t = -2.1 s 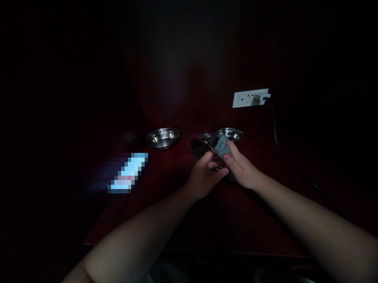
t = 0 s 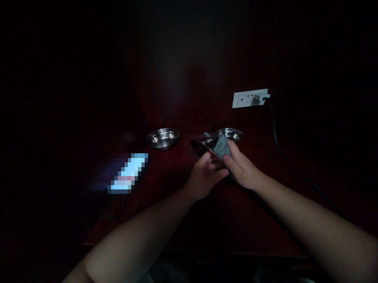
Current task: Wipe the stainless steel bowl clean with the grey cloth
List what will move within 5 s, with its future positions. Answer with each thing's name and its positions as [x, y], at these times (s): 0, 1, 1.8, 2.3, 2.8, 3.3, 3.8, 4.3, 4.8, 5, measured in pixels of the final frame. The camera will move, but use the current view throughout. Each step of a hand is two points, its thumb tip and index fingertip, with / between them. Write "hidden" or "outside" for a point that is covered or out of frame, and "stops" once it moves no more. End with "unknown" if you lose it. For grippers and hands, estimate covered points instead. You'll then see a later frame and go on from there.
stainless steel bowl: [208, 151] [210, 153] [212, 154] [214, 158] [214, 159] [212, 158] [213, 154] [213, 156] stops
grey cloth: [221, 147] [223, 145] [218, 150] stops
left hand: [231, 173]/[225, 152] [234, 178]/[234, 155] [220, 159]/[224, 162] [213, 159]/[213, 158] [210, 153]/[214, 155] [217, 158]/[216, 155] [224, 162]/[224, 154] [218, 158]/[220, 152] [215, 157]/[218, 153] [215, 157]/[218, 152]
right hand: [223, 156]/[216, 140] [224, 153]/[220, 139] [226, 155]/[217, 137] [217, 159]/[216, 143] [218, 165]/[215, 140] [219, 162]/[214, 142] stops

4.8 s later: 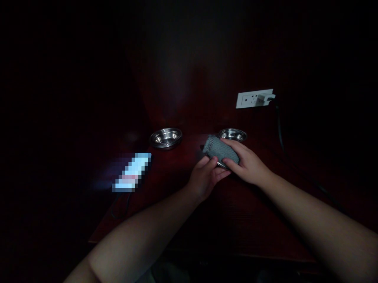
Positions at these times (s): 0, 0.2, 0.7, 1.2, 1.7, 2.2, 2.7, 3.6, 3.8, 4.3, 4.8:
left hand: [218, 157]/[221, 153] [218, 157]/[222, 153] [217, 156]/[221, 155] [217, 155]/[220, 155] [216, 154]/[220, 156] [223, 158]/[226, 157] [223, 159]/[226, 158] [227, 161]/[228, 159] [226, 161]/[226, 158] [224, 159]/[224, 159] [222, 158]/[222, 157]

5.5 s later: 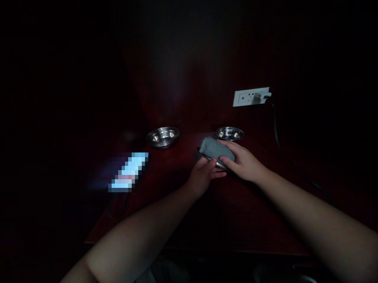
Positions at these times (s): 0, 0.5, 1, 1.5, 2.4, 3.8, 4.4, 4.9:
left hand: [219, 157]/[220, 155] [227, 165]/[223, 156] [226, 166]/[222, 158] [222, 166]/[220, 157] [213, 161]/[213, 156] [218, 159]/[218, 157] [215, 156]/[214, 158] [214, 159]/[214, 158]

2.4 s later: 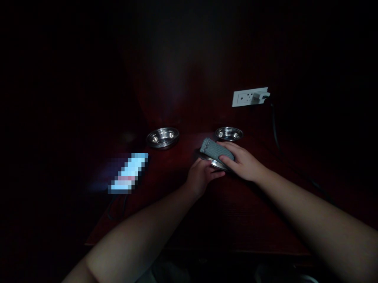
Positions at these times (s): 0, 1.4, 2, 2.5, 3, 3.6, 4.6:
left hand: [213, 161]/[213, 156] [218, 159]/[217, 157] [215, 156]/[214, 158] [214, 159]/[213, 158] [218, 168]/[219, 157] [219, 160]/[219, 154] [216, 163]/[218, 155]
right hand: [219, 158]/[214, 144] [216, 164]/[213, 143] [216, 165]/[213, 144] [216, 164]/[214, 144] [216, 164]/[214, 144] [218, 161]/[216, 143] [218, 161]/[216, 143]

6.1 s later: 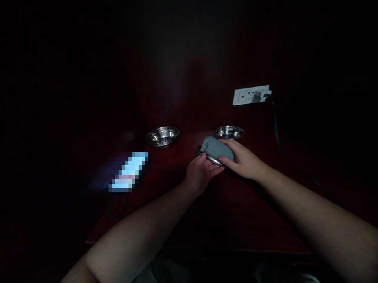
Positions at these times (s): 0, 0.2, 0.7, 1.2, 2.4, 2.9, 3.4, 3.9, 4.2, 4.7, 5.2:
left hand: [206, 153]/[214, 152] [206, 153]/[214, 152] [203, 153]/[211, 152] [203, 151]/[215, 150] [201, 150]/[214, 152] [207, 151]/[219, 151] [212, 153]/[218, 154] [215, 157]/[218, 156] [214, 156]/[217, 155] [211, 154]/[217, 156] [215, 159]/[217, 157]

